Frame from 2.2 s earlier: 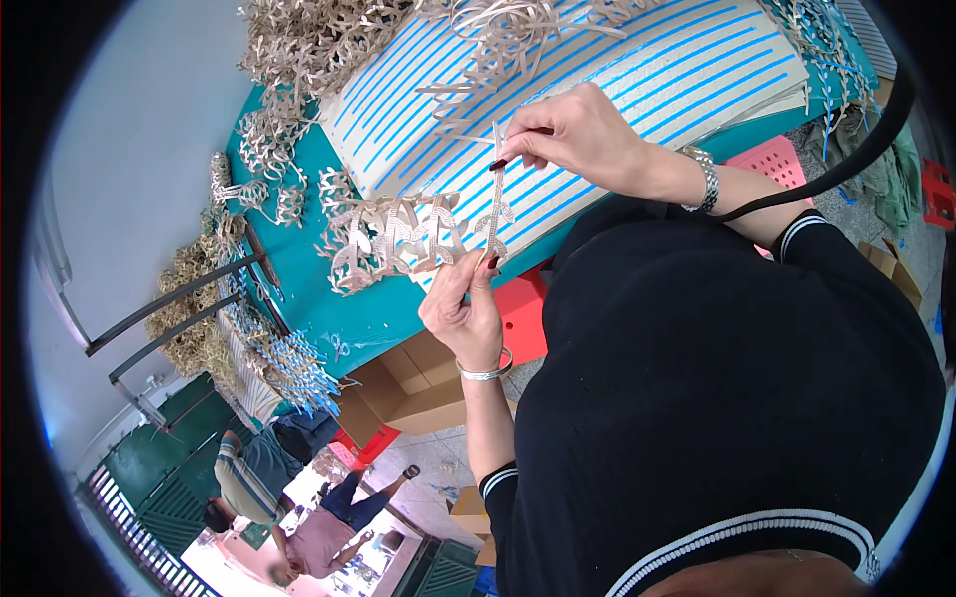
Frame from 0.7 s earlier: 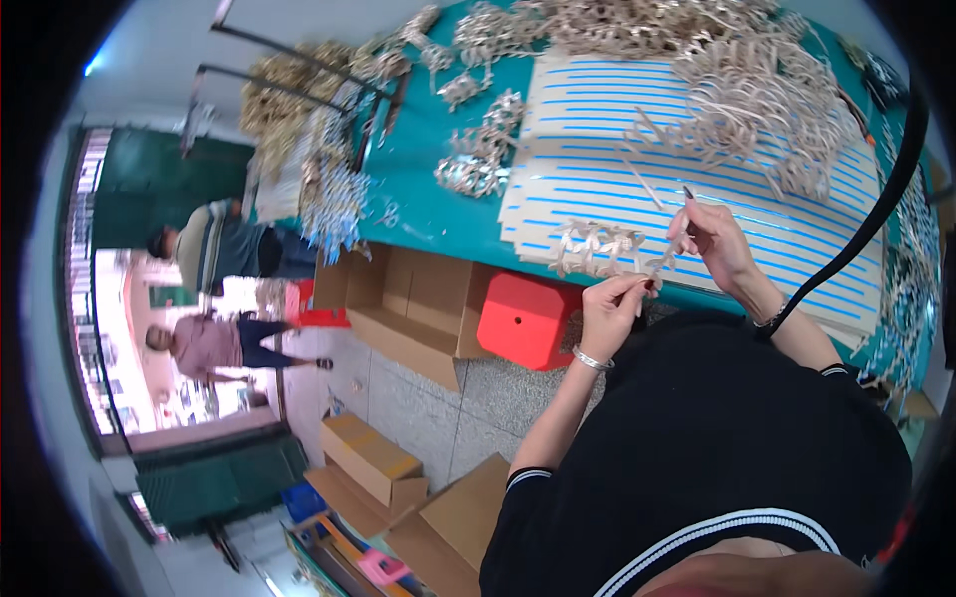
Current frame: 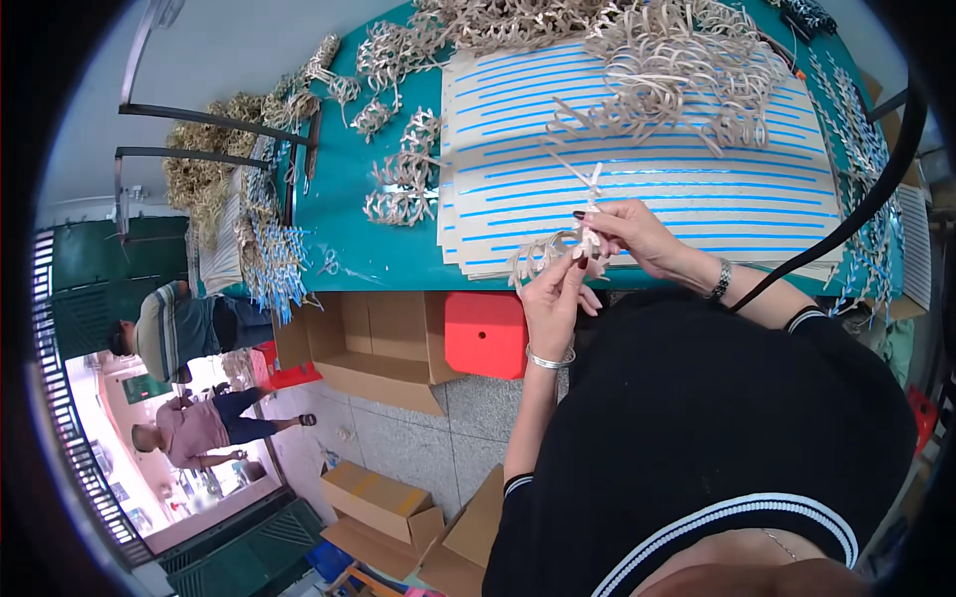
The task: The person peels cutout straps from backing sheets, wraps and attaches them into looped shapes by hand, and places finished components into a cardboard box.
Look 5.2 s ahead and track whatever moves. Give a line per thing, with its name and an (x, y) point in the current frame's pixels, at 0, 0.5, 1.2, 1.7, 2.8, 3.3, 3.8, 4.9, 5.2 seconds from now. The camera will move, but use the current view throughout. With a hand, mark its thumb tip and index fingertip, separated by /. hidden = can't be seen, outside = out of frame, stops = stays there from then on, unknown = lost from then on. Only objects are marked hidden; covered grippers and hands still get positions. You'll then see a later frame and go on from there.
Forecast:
coiled beige leaf strap: (559, 254) (502, 282) (698, 257) (758, 467) (681, 547) (680, 538) (686, 532) (692, 541) (700, 509)
left hand: (578, 268)/(585, 258) (537, 314)/(506, 256) (675, 262)/(691, 250) (759, 474)/(763, 469) unknown
right hand: (585, 219)/(591, 243) (484, 255)/(494, 274) (654, 258)/(661, 264) (743, 463)/(750, 465) (672, 558)/(669, 556) (676, 552)/(671, 549) (685, 545)/(680, 543) (687, 550)/(689, 552) (704, 518)/(706, 517)

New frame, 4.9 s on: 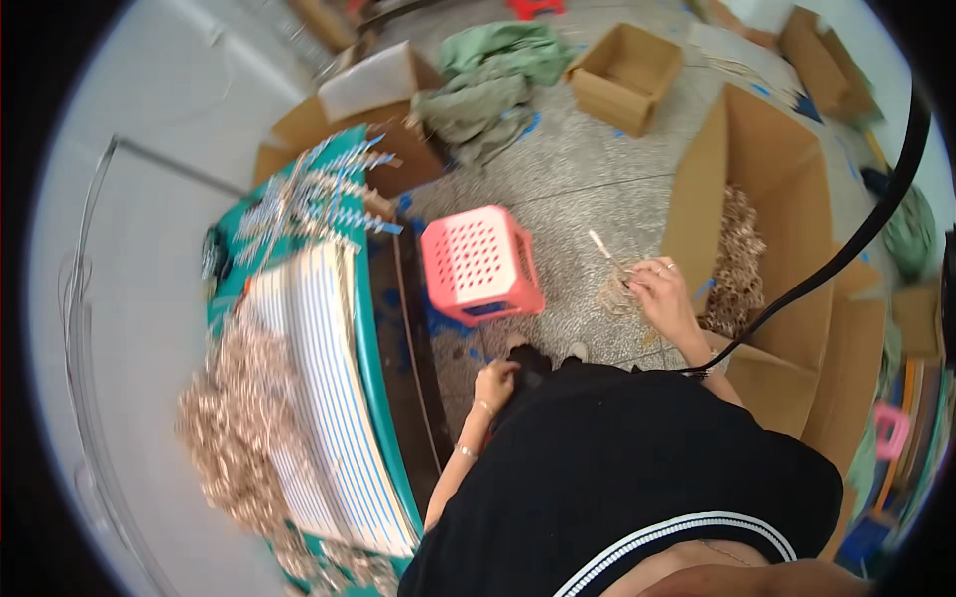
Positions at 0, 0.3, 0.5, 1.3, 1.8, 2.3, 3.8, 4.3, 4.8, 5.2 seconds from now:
coiled beige leaf strap: (618, 288) (589, 289) (577, 294) (677, 220) hidden hidden hidden hidden hidden hidden
long beige leaf strap: hidden hidden hidden hidden hidden hidden (279, 252) (300, 322) (333, 383) (340, 396)
blue backing strip: hidden hidden hidden hidden hidden hidden hidden (300, 322) (332, 382) (339, 396)
left hand: (509, 372)/(517, 366) (514, 398)/(520, 391) (503, 407)/(506, 402) (505, 301)/(511, 304) (495, 329)/(500, 330) (545, 451)/(547, 442) (327, 398)/(342, 404) (303, 415)/(309, 402) (388, 520)/(387, 507) (373, 536)/(376, 523)
right hand: (634, 285)/(638, 280) (599, 275)/(600, 272) (591, 272)/(594, 274) (696, 227)/(690, 229) (714, 263)/(713, 264) (534, 181)/(525, 178) (299, 243)/(297, 246) (324, 374)/(314, 383) (305, 314)/(308, 317) (300, 308)/(299, 303)

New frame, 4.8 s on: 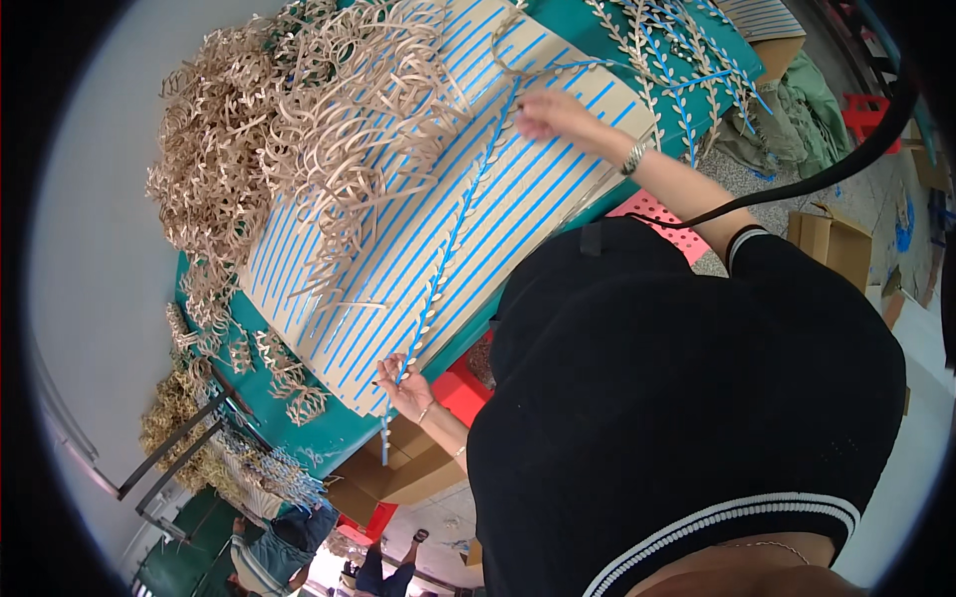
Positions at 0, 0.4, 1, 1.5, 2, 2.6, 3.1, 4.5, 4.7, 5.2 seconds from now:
long beige leaf strap: (465, 209) (450, 220) (433, 264) (491, 161) (362, 222) (461, 262) (406, 303) (466, 230) stops
blue backing strip: (465, 206) (449, 219) (431, 262) (491, 161) (477, 207) (461, 262) (406, 303) (466, 230) stops
left hand: (374, 382)/(378, 361) (330, 369)/(341, 351) (358, 374)/(362, 354) (521, 256)/(546, 248) (411, 295)/(439, 273) (396, 342)/(418, 344) (372, 360)/(393, 357) (396, 337)/(396, 320) stops
right hand: (527, 107)/(518, 107) (517, 82)/(517, 72) (527, 89)/(522, 86) unknown

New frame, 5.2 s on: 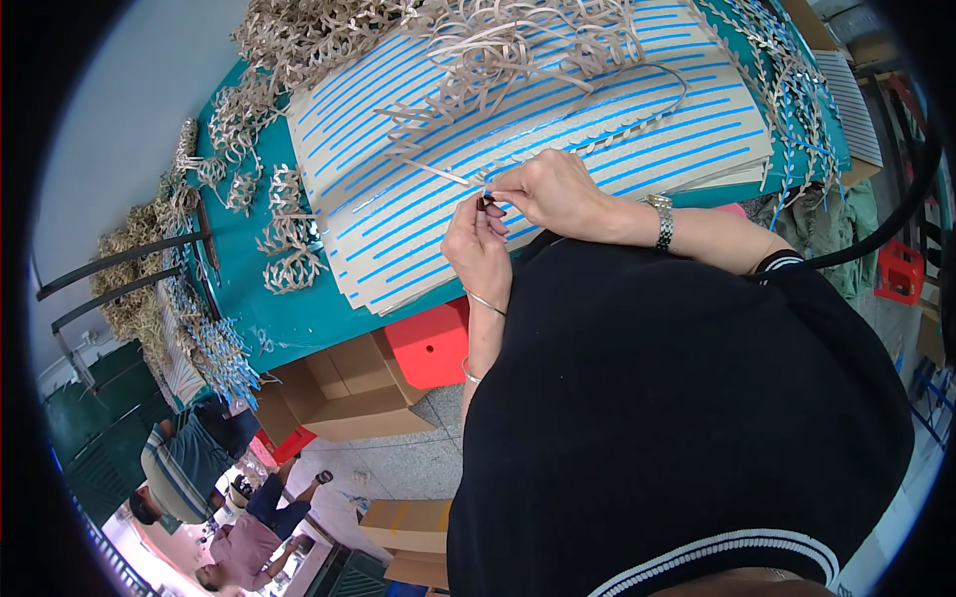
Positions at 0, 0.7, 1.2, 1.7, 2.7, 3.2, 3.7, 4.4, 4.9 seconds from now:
long beige leaf strap: (630, 131) (629, 131) (632, 130) (542, 191) (548, 192) (510, 241) (551, 219) (576, 218) (525, 168)
blue backing strip: (630, 131) (628, 131) (632, 131) (576, 145) (753, 125) (694, 206) (608, 206) (613, 175) (655, 114)
left hand: (478, 209)/(489, 192) (479, 202)/(491, 191) (479, 201)/(491, 193) (404, 276)/(416, 275) (320, 289)/(325, 288) (313, 308)/(312, 301) (575, 216)/(572, 198) (589, 230)/(593, 214) (531, 178)/(527, 167)
right hand: (506, 193)/(499, 188) (502, 189)/(496, 184) (501, 193)/(499, 188) (620, 116)/(620, 113) (875, 102)/(882, 118) (806, 158)/(798, 154) (621, 215)/(616, 214) (621, 140)/(614, 148) (766, 107)/(771, 122)

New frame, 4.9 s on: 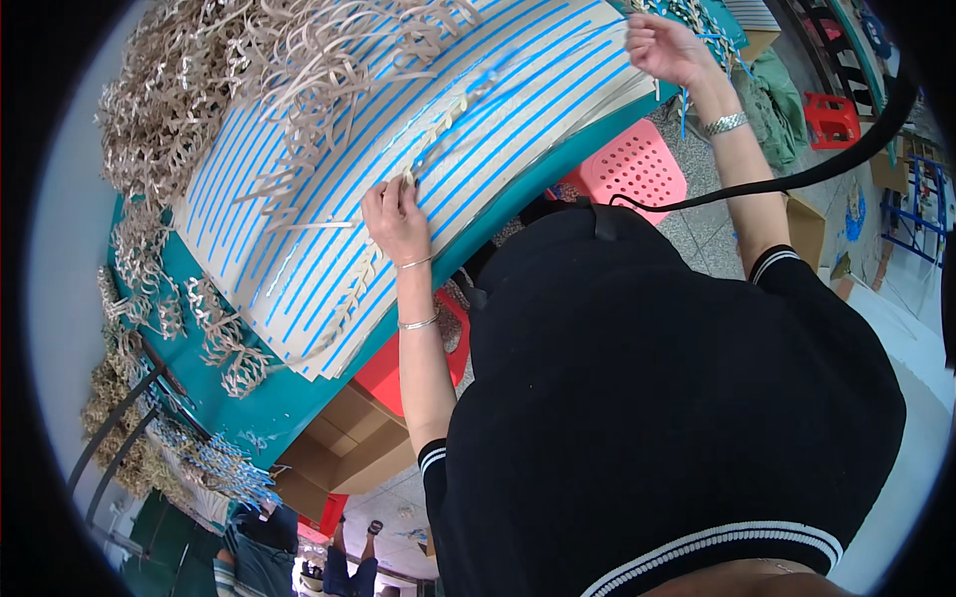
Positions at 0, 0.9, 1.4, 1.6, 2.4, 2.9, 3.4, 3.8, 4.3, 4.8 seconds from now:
long beige leaf strap: (411, 172) (422, 186) (437, 180) (430, 191) (451, 153) (462, 151) (448, 157) (436, 163) stops
beige spiral strip: hidden hidden hidden hidden hidden hidden hidden (287, 180) (281, 183) (192, 325)
left hand: (412, 187)/(403, 179) (439, 186)/(448, 160) (488, 137)/(490, 128) (492, 130)/(500, 124) (309, 247)/(311, 243) (304, 324)/(302, 317) (274, 297)/(271, 284) (276, 220)/(259, 205) (262, 185)/(261, 176) (225, 339)/(219, 331)
right hand: (636, 15)/(646, 28) (697, 223)/(698, 220) (643, 119)/(635, 91) (591, 124)/(574, 93) (617, 31)/(598, 14) (612, 23)/(580, 4) (603, 16)/(587, 10) (610, 5)/(591, 1) outside (485, 48)/(461, 42)

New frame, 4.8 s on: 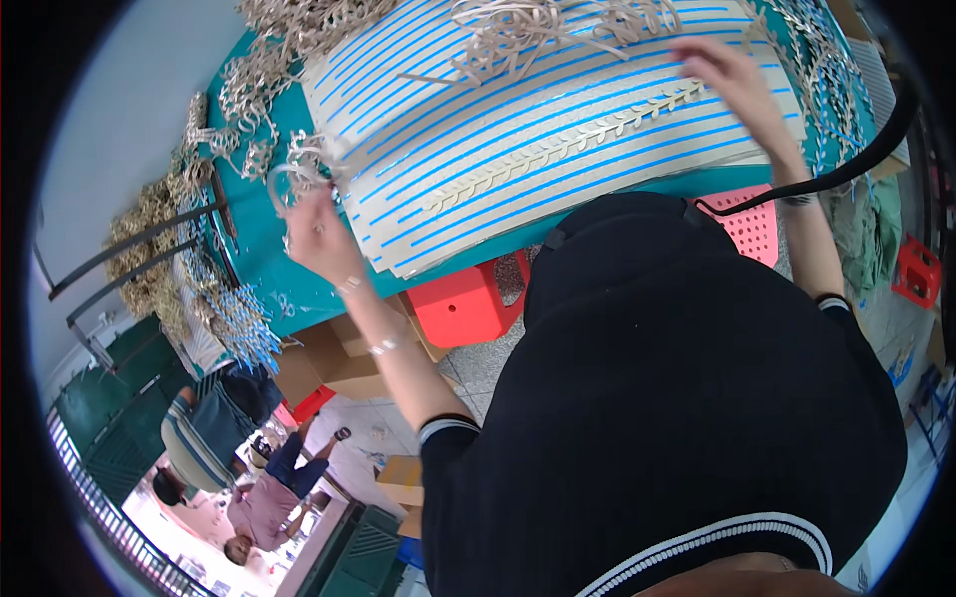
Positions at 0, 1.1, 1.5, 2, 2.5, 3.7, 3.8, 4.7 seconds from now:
long beige leaf strap: (580, 140) (580, 140) (599, 132) (610, 138) (622, 133) (625, 135) (624, 138) (613, 140)
beige spiral strip: (303, 167) (475, 310) (404, 319) (373, 235) (382, 195) (339, 199) (327, 177) hidden
left hand: (328, 195)/(326, 186) (487, 364)/(491, 360) (426, 368)/(422, 354) (390, 273)/(395, 260) (382, 233)/(396, 223) (338, 242)/(343, 234) (326, 226)/(331, 217) (322, 77)/(318, 68)
right hand: (689, 63)/(669, 47) (519, 327)/(513, 321) (491, 193)/(467, 183) (479, 169)/(461, 159) (479, 158)/(465, 149) (471, 192)/(466, 181) (471, 186)/(470, 179) (713, 11)/(707, 2)

